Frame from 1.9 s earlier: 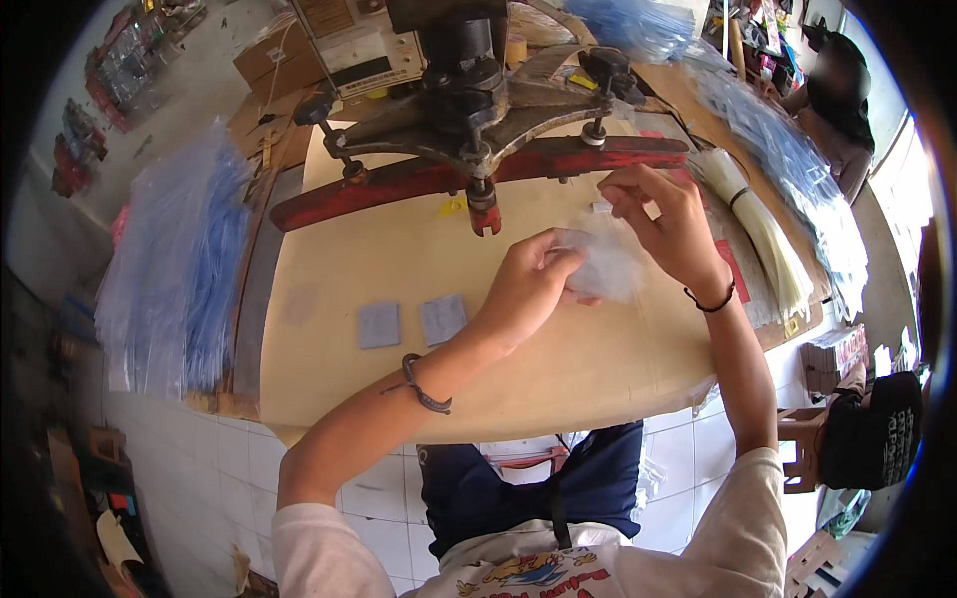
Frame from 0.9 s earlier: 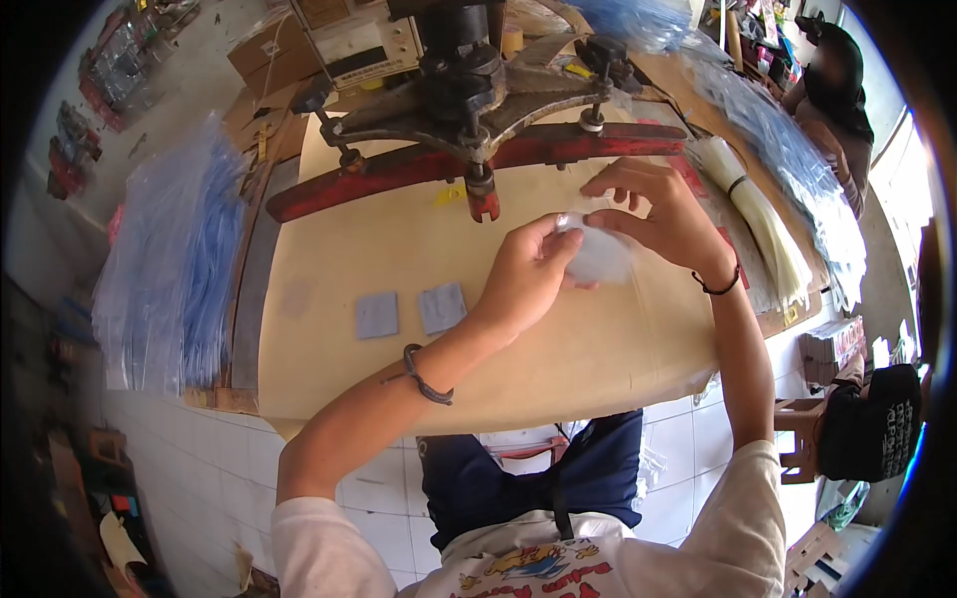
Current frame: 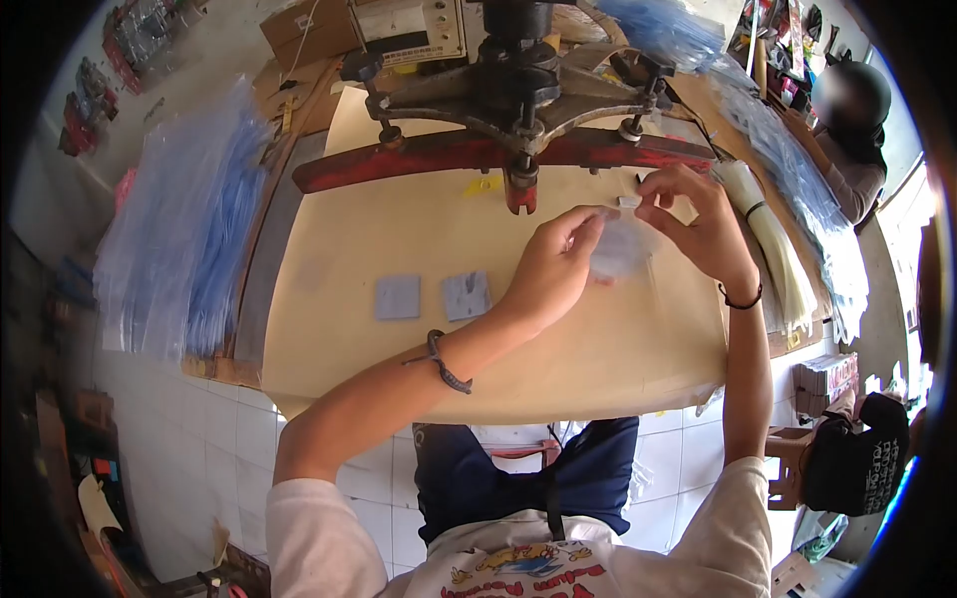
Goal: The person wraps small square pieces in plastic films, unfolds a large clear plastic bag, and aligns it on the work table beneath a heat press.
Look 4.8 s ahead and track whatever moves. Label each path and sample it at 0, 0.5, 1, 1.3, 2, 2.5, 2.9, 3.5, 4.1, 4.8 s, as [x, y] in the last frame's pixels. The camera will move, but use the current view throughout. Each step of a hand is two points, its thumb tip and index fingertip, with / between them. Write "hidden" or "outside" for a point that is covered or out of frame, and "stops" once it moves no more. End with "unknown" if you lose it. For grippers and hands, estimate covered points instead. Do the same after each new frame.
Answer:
bunch of small clear plastic films: [621, 244] [613, 232] [633, 220] [631, 228] [638, 231] [633, 235] [632, 238] [630, 242] [629, 253] [625, 255]
left hand: [602, 218]/[619, 220] [613, 253]/[606, 204] [612, 260]/[597, 200] [602, 252]/[599, 205] [600, 265]/[598, 208] [612, 273]/[620, 201] [624, 247]/[616, 225] [609, 217]/[612, 220] [623, 231]/[623, 230] [614, 251]/[614, 240]
right hand: [643, 211]/[644, 189] [635, 230]/[629, 201] [644, 238]/[639, 215] [639, 243]/[633, 219] [634, 253]/[636, 227] [620, 258]/[620, 216] [621, 258]/[620, 224] [620, 253]/[619, 238] [617, 252]/[611, 247] [625, 274]/[609, 241]

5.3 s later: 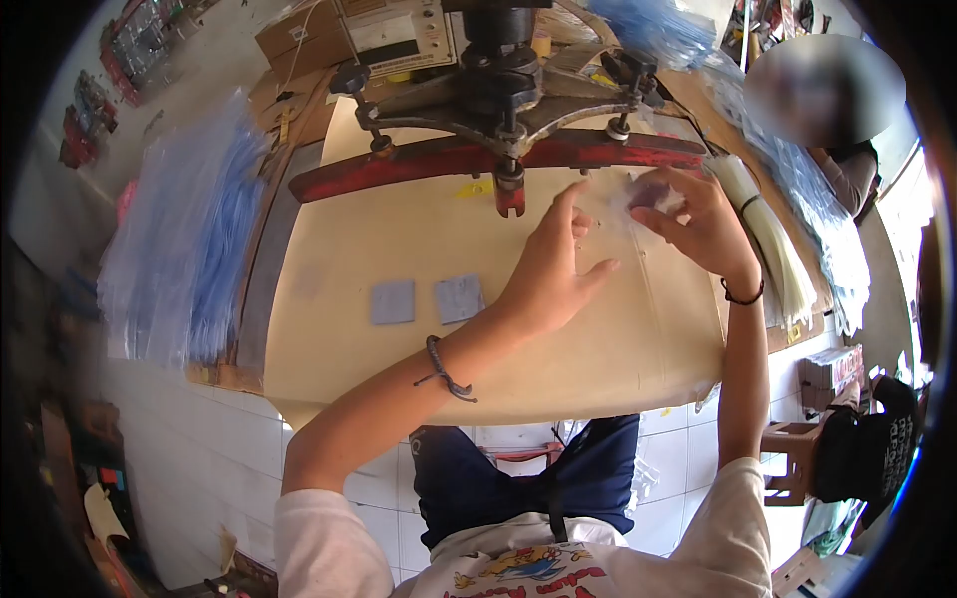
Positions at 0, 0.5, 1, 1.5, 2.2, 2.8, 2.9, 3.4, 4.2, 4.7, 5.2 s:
bunch of small clear plastic films: [640, 202] [616, 235] [604, 240] [610, 253] [266, 360] [239, 335] [242, 331] [262, 316] [271, 289] [294, 207] [371, 277]
left hand: [614, 265]/[585, 183] [605, 252]/[597, 207] [616, 251]/[606, 239] [645, 288]/[625, 226] [230, 323]/[257, 333] [194, 323]/[235, 302] [200, 321]/[237, 289] [247, 314]/[268, 284] [261, 286]/[267, 269] [297, 202]/[294, 202] [370, 273]/[381, 264]
right hand: [637, 219]/[630, 190] [619, 249]/[612, 221] [617, 255]/[617, 240] [600, 275]/[599, 244] [341, 313]/[325, 287] [314, 312]/[306, 303] [311, 310]/[301, 301] [264, 306]/[253, 279] [299, 302]/[302, 282] [396, 346]/[376, 276] [425, 313]/[409, 259]

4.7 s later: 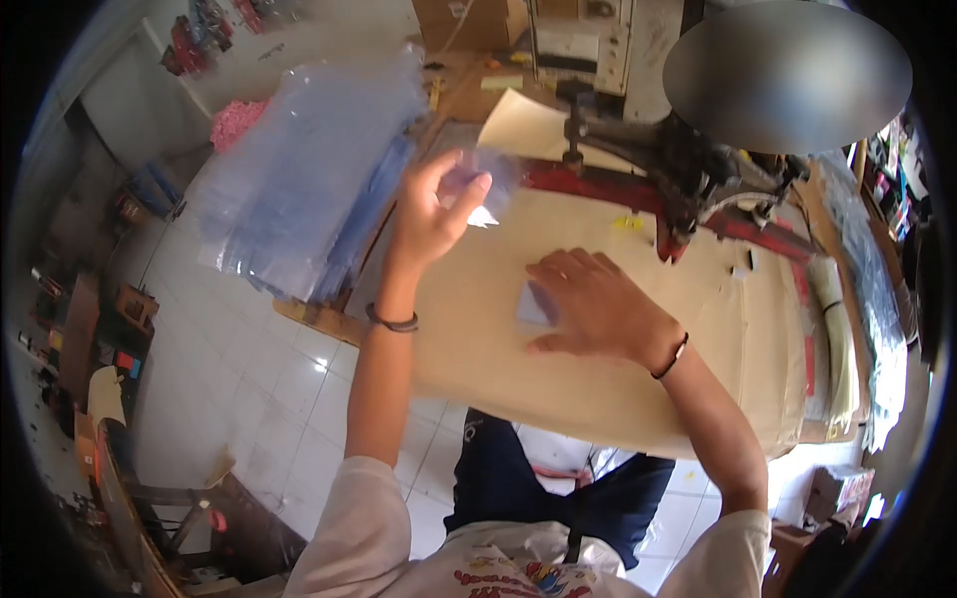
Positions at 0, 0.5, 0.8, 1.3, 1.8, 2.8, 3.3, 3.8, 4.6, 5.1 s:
bunch of small clear plastic films: [478, 185] [530, 275] [549, 292] [543, 300] hidden hidden hidden hidden hidden hidden
small stack of bluish plastic squares: [600, 317] [600, 317] [600, 320] [593, 299] [536, 297] [612, 267] [600, 278] [598, 298] [615, 298] [612, 313]
left hand: [488, 184]/[481, 182] [538, 273]/[541, 266] [546, 297]/[560, 277] [544, 279]/[557, 262] [540, 248]/[550, 244] [583, 326]/[599, 269] [575, 287]/[575, 263] [580, 297]/[583, 274] [597, 307]/[606, 280] [585, 320]/[596, 298]
right hand: [538, 346]/[537, 277] [578, 325]/[577, 272] [590, 350]/[598, 288] [582, 330]/[587, 277] [542, 327]/[552, 301] [604, 288]/[610, 254] [623, 292]/[615, 266] [621, 316]/[623, 280] [622, 321]/[624, 277] [632, 333]/[627, 302]

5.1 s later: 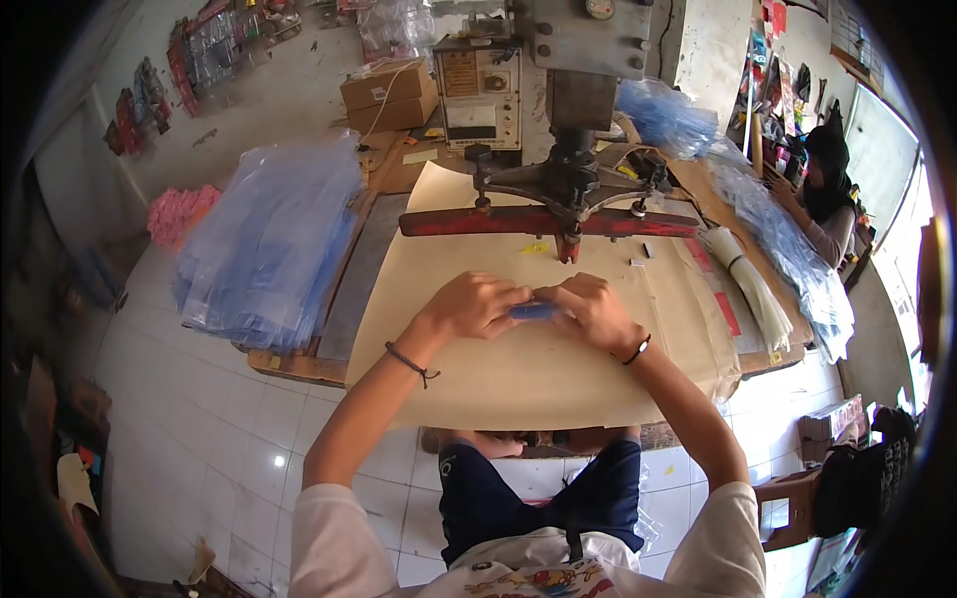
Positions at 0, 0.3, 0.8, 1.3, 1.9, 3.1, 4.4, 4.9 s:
small stack of bluish plastic squares: [534, 309] [532, 324] [513, 285] [524, 324] [522, 320] [518, 277] [380, 142] [395, 160]
left hand: [515, 321]/[518, 300] [511, 317]/[500, 280] [511, 319]/[490, 277] [502, 319]/[497, 303] [530, 331]/[507, 303] [500, 254]/[510, 252] [390, 150]/[376, 156] [397, 159]/[395, 166]
right hand: [552, 318]/[541, 294] [552, 315]/[538, 296] [518, 298]/[534, 288] [539, 321]/[534, 297] [532, 325]/[528, 298] [521, 292]/[517, 284] [507, 336]/[501, 306] [509, 353]/[503, 329]

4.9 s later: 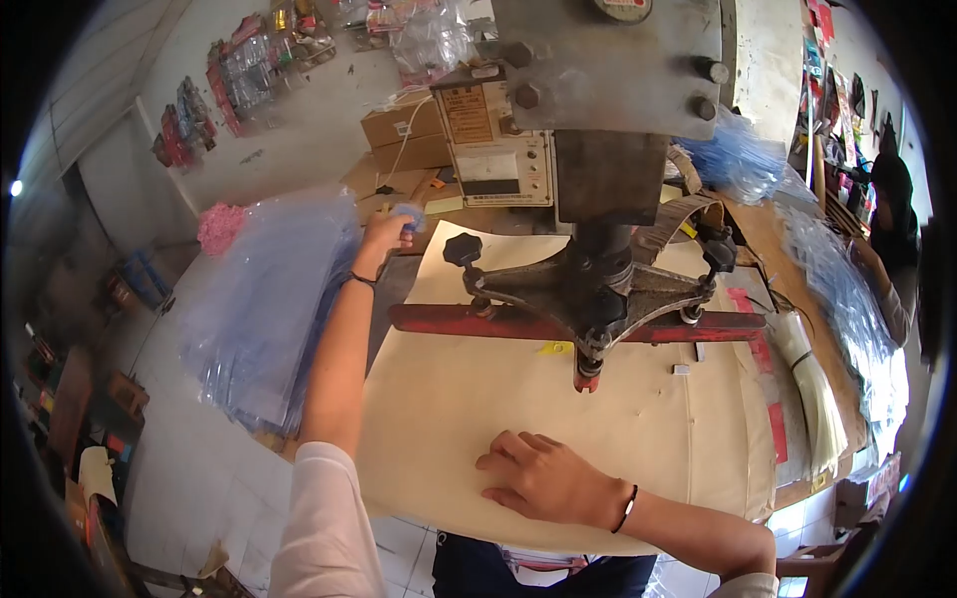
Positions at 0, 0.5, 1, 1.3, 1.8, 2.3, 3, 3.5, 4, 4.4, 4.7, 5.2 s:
small stack of bluish plastic squares: [407, 217] [414, 241] stops
large clear plastic bag: hidden hidden hidden [242, 323] [413, 465] [421, 456] [397, 448] [409, 439] [414, 448] [416, 442] [413, 442] [411, 434]
left hand: [409, 215]/[409, 222] [411, 238]/[396, 237] [363, 350]/[370, 313] [268, 391]/[246, 347] [491, 596]/[459, 519] [419, 543]/[428, 508] [351, 496]/[361, 485] [350, 486]/[363, 486] [357, 514]/[358, 492] [364, 502]/[358, 489] [366, 502]/[355, 491] [374, 508]/[359, 501]
right hand: [493, 493]/[489, 467] [491, 487]/[487, 466] [493, 491]/[487, 473] [491, 489]/[488, 474] [492, 492]/[477, 434] [503, 511]/[480, 461] [517, 483]/[521, 467] [520, 452]/[541, 455] [529, 445]/[534, 440] [541, 475]/[529, 472] [529, 489]/[537, 465] [527, 479]/[532, 449]

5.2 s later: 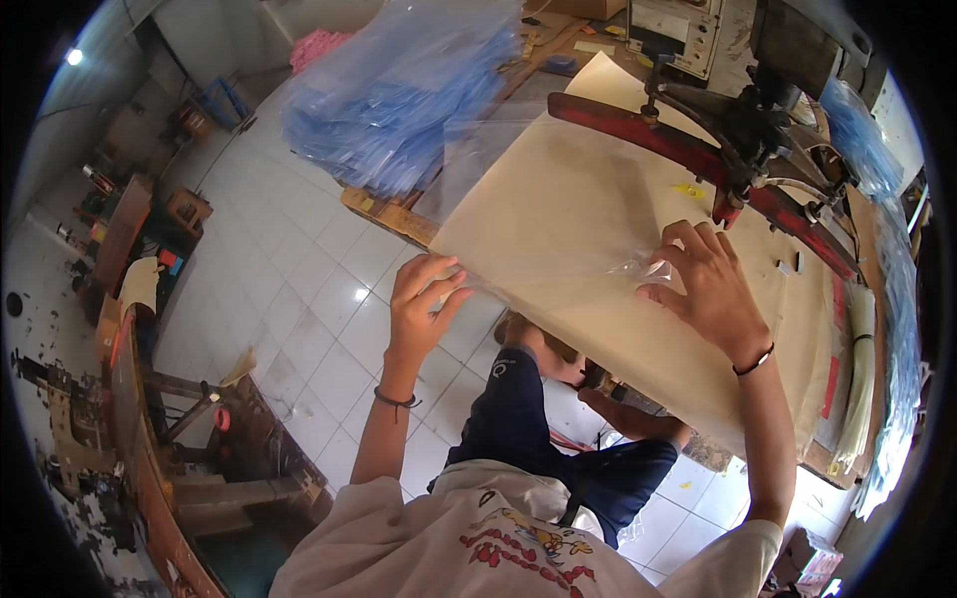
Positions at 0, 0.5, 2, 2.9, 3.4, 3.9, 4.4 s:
large clear plastic bag: [549, 208] [537, 208] [549, 227] [533, 280] [539, 287] [538, 310] [554, 286]
left hand: [468, 290]/[457, 276] [463, 291]/[447, 265] [486, 282]/[485, 298] [563, 418]/[553, 411] [569, 426]/[560, 418] [543, 522]/[561, 510] [628, 317]/[654, 255]
right hand: [651, 290]/[662, 262] [658, 283]/[657, 262] [666, 278]/[684, 274] [675, 262]/[676, 262] [667, 255]/[675, 258] [661, 259]/[667, 251] [674, 261]/[675, 248]

